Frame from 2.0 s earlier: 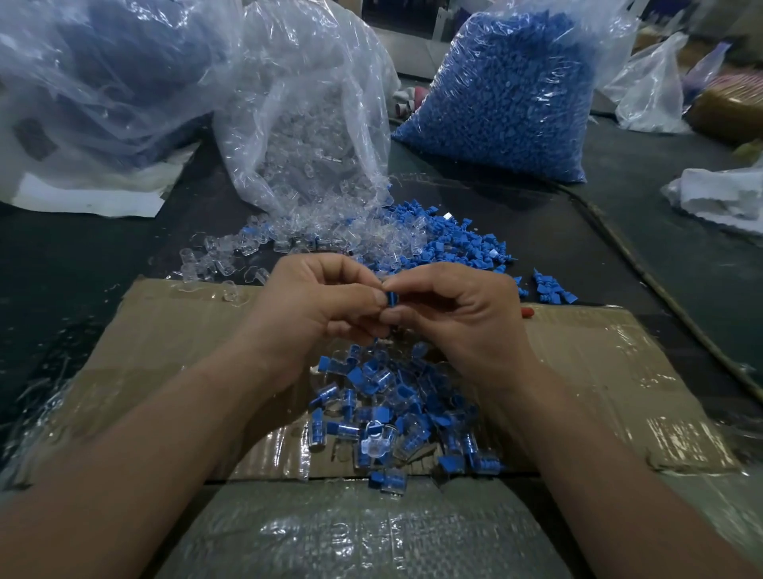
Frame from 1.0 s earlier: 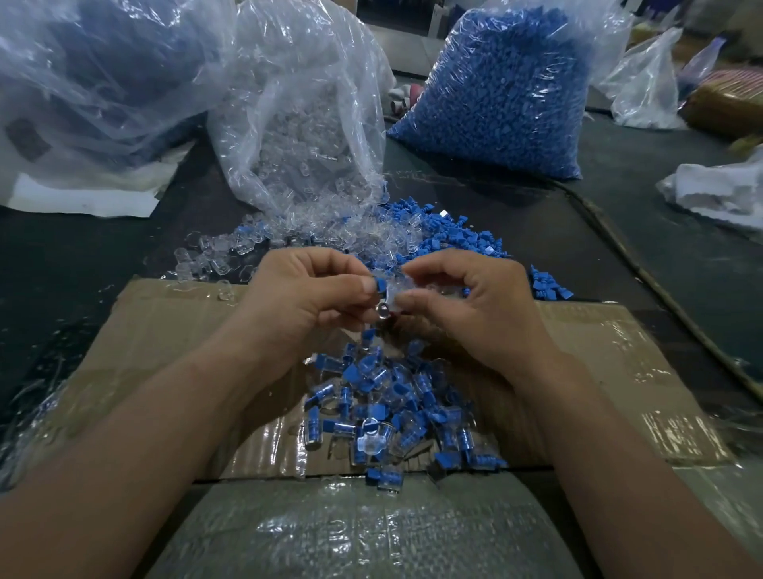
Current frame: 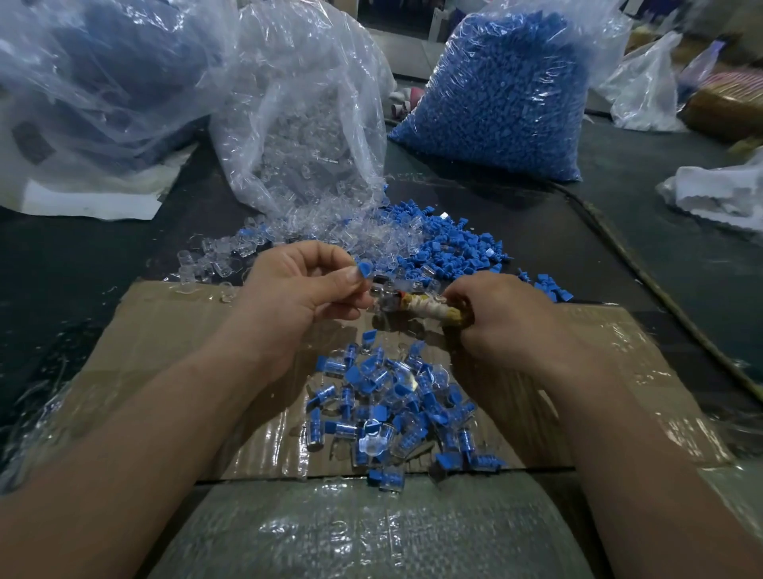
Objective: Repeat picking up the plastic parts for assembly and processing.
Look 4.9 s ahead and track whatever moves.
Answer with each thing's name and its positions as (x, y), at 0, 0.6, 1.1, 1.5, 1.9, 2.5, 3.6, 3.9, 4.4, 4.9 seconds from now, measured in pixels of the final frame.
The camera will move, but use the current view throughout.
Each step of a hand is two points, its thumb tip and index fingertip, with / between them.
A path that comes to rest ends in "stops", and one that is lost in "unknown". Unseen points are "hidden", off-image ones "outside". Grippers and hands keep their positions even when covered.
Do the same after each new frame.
pliers with taped handles: (429, 307) (421, 271) (418, 275) (413, 279) (413, 282) (409, 284) (426, 297) (427, 316) (425, 320) (419, 325)
blue and clear plastic assembly: (365, 270) (356, 258) (355, 254) (354, 255) (354, 253) (352, 256) (358, 247) (418, 347) (411, 352) (411, 352)
left hand: (358, 282)/(356, 274) (352, 264)/(352, 260) (357, 263)/(354, 255) (355, 262)/(353, 257) (352, 263)/(355, 261) (348, 265)/(351, 264) (347, 250)/(356, 242) (425, 348)/(426, 338) (332, 280)/(327, 234) (339, 264)/(333, 257)
right hand: (446, 321)/(437, 306) (417, 298)/(425, 278) (409, 302)/(419, 278) (405, 309)/(416, 284) (404, 309)/(417, 293) (403, 309)/(412, 295) (416, 336)/(423, 294) (418, 356)/(417, 289) (416, 331)/(417, 287) (480, 256)/(478, 259)

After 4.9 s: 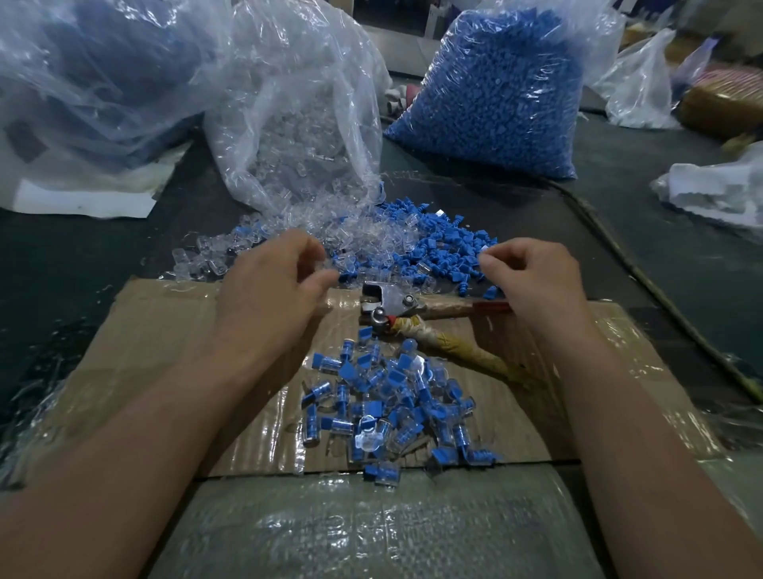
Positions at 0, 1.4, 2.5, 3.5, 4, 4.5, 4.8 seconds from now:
clear plastic shell: (324, 265) (370, 278) (376, 288) (377, 292) (378, 297) (367, 287) (365, 284)
blue plastic insert: (485, 251) (382, 270) (382, 286) (384, 291) (384, 296) (370, 280) (367, 277)
left hand: (335, 262)/(329, 254) (373, 284)/(370, 273) (380, 291)/(378, 282) (372, 295)/(380, 292) (378, 307)/(386, 296) (364, 289)/(364, 279) (361, 287)/(362, 279)
right hand: (475, 253)/(473, 256) (380, 276)/(386, 260) (367, 303)/(368, 253) (382, 296)/(375, 264) (382, 299)/(376, 270) (435, 309)/(438, 283) (443, 369)/(424, 291)

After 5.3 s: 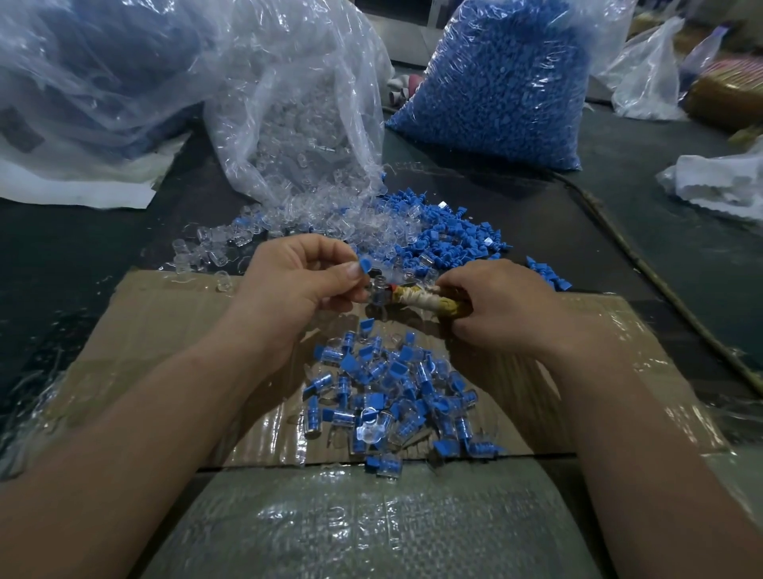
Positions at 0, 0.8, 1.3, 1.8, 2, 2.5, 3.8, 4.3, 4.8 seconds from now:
pliers with taped handles: (422, 298) (408, 267) (408, 271) (409, 273) (407, 272) (406, 276) (428, 303) (419, 308) (423, 312)
clear plastic shell: (365, 272) (348, 251) (348, 252) (349, 250) (348, 250) (346, 252) (412, 320) (412, 331) (412, 331)
blue plastic insert: (365, 265) (347, 243) (348, 244) (348, 242) (346, 242) (344, 243) (413, 324) stops
left hand: (359, 277)/(360, 268) (342, 252)/(345, 244) (345, 253)/(348, 245) (345, 251)/(348, 242) (343, 252)/(347, 243) (341, 253)/(346, 247) (406, 319)/(414, 307) (331, 262)/(339, 237) (336, 271)/(339, 254)
right hand: (441, 312)/(432, 296) (403, 296)/(413, 267) (402, 300)/(412, 273) (401, 297)/(406, 271) (399, 295)/(404, 273) (407, 300)/(404, 273) (408, 333)/(413, 271) (419, 297)/(418, 281) (441, 270)/(439, 273)

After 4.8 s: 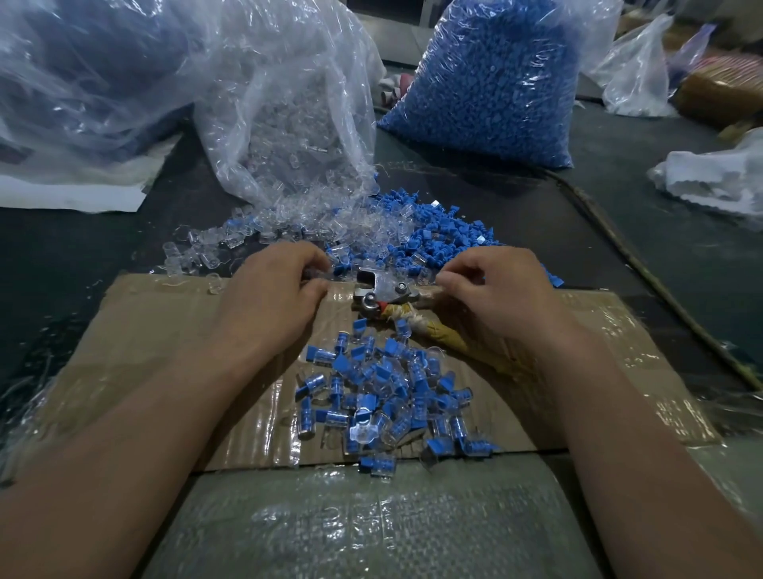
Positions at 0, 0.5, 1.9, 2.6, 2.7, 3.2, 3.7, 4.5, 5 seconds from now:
pliers with taped handles: (415, 310) (415, 310) (415, 310) hidden hidden hidden hidden (417, 310) (422, 275)
clear plastic shell: hidden (319, 262) (365, 279) (366, 281) (367, 282) (371, 287) (369, 288) (358, 277) (344, 261)
blue plastic insert: hidden (479, 247) (374, 274) (372, 278) (373, 281) (377, 285) (374, 287) (359, 269) (344, 252)
left hand: (327, 271)/(330, 254) (322, 263)/(328, 247) (368, 276)/(368, 265) (367, 281)/(363, 278) (366, 284)/(366, 280) (373, 296)/(376, 290) (369, 295)/(368, 287) (355, 278)/(355, 270) (340, 262)/(338, 254)
right hand: (432, 269)/(430, 272) (476, 246)/(472, 247) (372, 278)/(382, 275) (359, 299)/(359, 259) (361, 297)/(358, 255) (370, 289)/(368, 264) (367, 294)/(364, 266) (432, 340)/(422, 292) (449, 294)/(444, 280)

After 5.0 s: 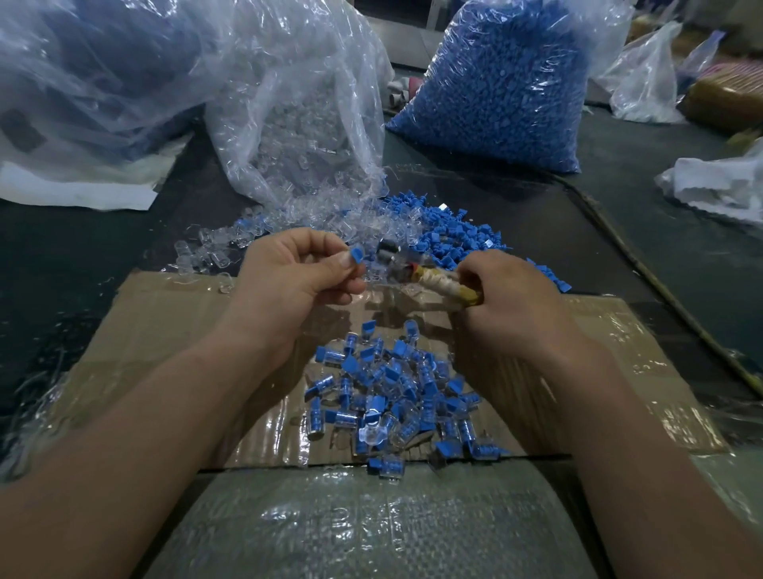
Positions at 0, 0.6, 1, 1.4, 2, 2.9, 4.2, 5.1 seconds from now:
pliers with taped handles: (432, 278) (418, 266) (414, 271) (414, 275) (410, 275) (432, 298) (436, 312) (404, 311)
clear plastic shell: (356, 263) (351, 250) (353, 252) (353, 252) (348, 252) (415, 332) hidden hidden
blue plastic insert: (356, 254) (350, 241) (353, 243) (352, 244) (347, 243) (415, 339) hidden hidden
clear plastic shell: hidden hidden hidden hidden hidden hidden (341, 270) (354, 262)
left hand: (352, 264)/(351, 256) (344, 247)/(347, 241) (350, 251)/(354, 244) (348, 253)/(352, 247) (346, 248)/(350, 243) (413, 332)/(417, 325) (343, 276)/(342, 247) (356, 278)/(364, 248)
right hand: (458, 297)/(454, 284) (414, 290)/(427, 265) (408, 296)/(421, 270) (405, 295)/(417, 282) (411, 299)/(424, 290) (420, 319)/(426, 278) (432, 345)/(432, 287) (456, 265)/(455, 252)

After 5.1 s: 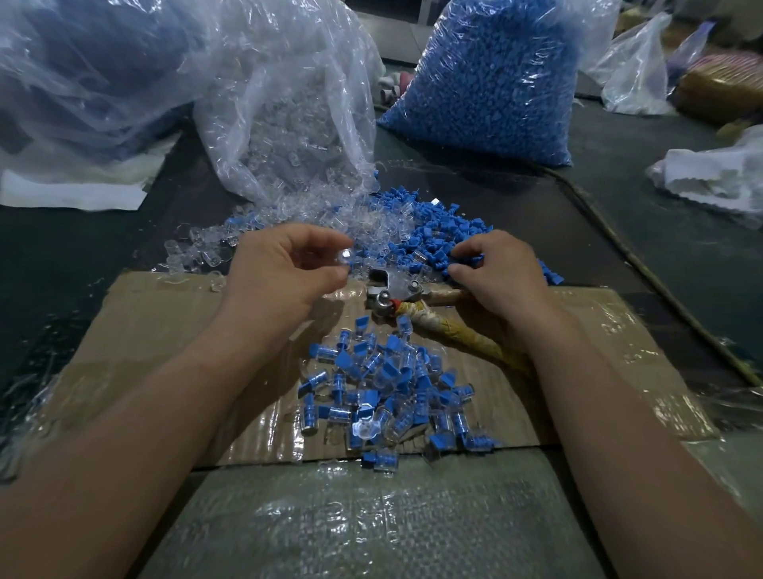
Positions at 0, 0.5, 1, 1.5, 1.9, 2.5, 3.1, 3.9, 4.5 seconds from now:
clear plastic shell: (345, 257) (354, 259) (360, 260) (369, 273) (369, 275) (375, 272) (375, 271) (376, 279) (366, 271)
blue plastic insert: hidden (454, 265) (455, 247) (383, 271) (376, 270) (380, 266) (382, 271) (382, 278) (368, 264)
left hand: (348, 273)/(354, 243) (352, 265)/(345, 261) (356, 266)/(354, 260) (370, 273)/(367, 267) (374, 275)/(371, 268) (385, 278)/(377, 266) (368, 274)/(373, 270) (378, 291)/(379, 280) (364, 275)/(362, 269)
right hand: (448, 259)/(447, 246) (448, 261)/(451, 262) (450, 250)/(453, 247) (386, 272)/(394, 273) (367, 278)/(383, 272) (370, 274)/(383, 247) (370, 286)/(370, 240) (377, 284)/(373, 247) (433, 279)/(437, 257)

